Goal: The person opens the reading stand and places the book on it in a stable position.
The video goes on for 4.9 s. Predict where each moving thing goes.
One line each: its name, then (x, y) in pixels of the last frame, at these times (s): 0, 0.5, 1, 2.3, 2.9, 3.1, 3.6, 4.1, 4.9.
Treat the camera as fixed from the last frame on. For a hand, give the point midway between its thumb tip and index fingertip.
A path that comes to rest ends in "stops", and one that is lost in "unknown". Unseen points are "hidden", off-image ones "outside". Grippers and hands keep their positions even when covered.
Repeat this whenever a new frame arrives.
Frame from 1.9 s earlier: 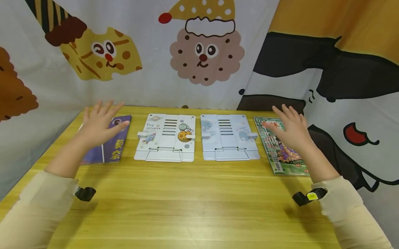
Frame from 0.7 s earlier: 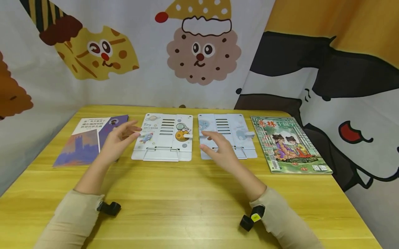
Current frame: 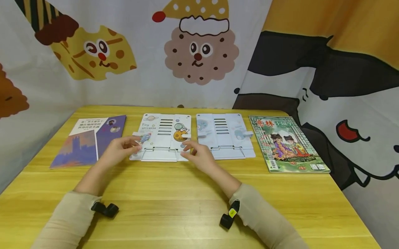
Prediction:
left hand: (142, 143) (146, 151) (146, 152) (142, 143) (139, 121) (140, 122) (143, 125) (141, 121) (134, 116)
right hand: (183, 149) (177, 153) (175, 154) (179, 140) (189, 122) (189, 123) (187, 127) (187, 124) (187, 120)

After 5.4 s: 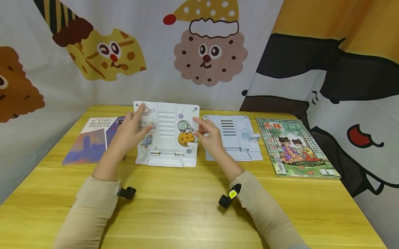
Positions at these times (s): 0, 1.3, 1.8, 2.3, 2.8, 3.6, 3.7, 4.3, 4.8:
white astronaut-print reading stand: (166, 133) (161, 139) (159, 138) (158, 137) (155, 137) (154, 137) (154, 137) (160, 138) (164, 137)
left hand: (148, 113) (154, 101) (154, 102) (160, 99) (155, 97) (154, 98) (155, 98) (172, 103) (178, 106)
right hand: (194, 125) (159, 150) (157, 151) (177, 144) (177, 151) (178, 148) stops

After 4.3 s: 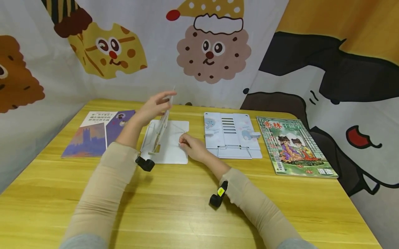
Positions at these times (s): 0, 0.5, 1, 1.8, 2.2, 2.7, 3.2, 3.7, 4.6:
white astronaut-print reading stand: (162, 133) (165, 133) (166, 133) (164, 133) (165, 134) (166, 131) (167, 129) (169, 126) (169, 123)
left hand: (175, 99) (180, 102) (178, 90) (181, 91) (172, 91) (157, 93) (149, 97) (146, 98) (130, 95)
right hand: (181, 144) (181, 144) (183, 138) (170, 132) (180, 129) (192, 119) (195, 111) (196, 106) (199, 101)

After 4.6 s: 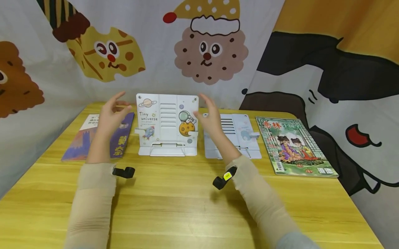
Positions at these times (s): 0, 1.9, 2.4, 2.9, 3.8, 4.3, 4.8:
purple and white book: (100, 136) (100, 136) (100, 137) (99, 137) (90, 132) (83, 118) (101, 101)
left hand: (128, 98) (68, 133) (77, 135) (76, 135) (58, 133) (47, 119) (65, 102)
right hand: (197, 102) (119, 149) (119, 152) (120, 153) (116, 152) (114, 143) (135, 125)

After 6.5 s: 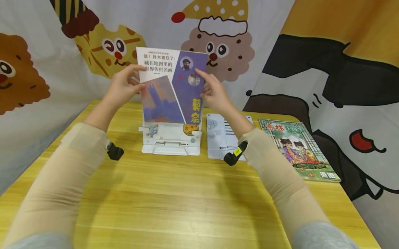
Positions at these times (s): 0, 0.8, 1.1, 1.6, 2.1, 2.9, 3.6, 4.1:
purple and white book: (171, 87) (171, 110) (169, 115) stops
left hand: (145, 77) (146, 98) (145, 104) (146, 105) (157, 101) (222, 138) (224, 152) (224, 152)
right hand: (199, 83) (195, 102) (193, 108) (194, 109) (213, 107) (248, 137) (252, 153) (252, 154)

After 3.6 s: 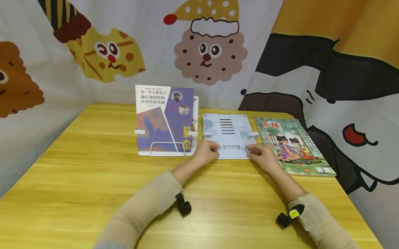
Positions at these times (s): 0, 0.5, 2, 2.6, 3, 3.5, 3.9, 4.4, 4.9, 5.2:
light blue reading stand: (229, 136) (231, 137) (231, 138) (231, 138) (231, 140) (234, 138) (236, 135) (238, 132) (239, 134) (240, 136)
left hand: (220, 152) (220, 152) (221, 127) (216, 126) (214, 127) (217, 124) (219, 120) (219, 111) (223, 119) (227, 124)
right hand: (248, 151) (249, 152) (254, 128) (252, 125) (251, 127) (255, 123) (258, 120) (263, 115) (263, 113) (261, 111)

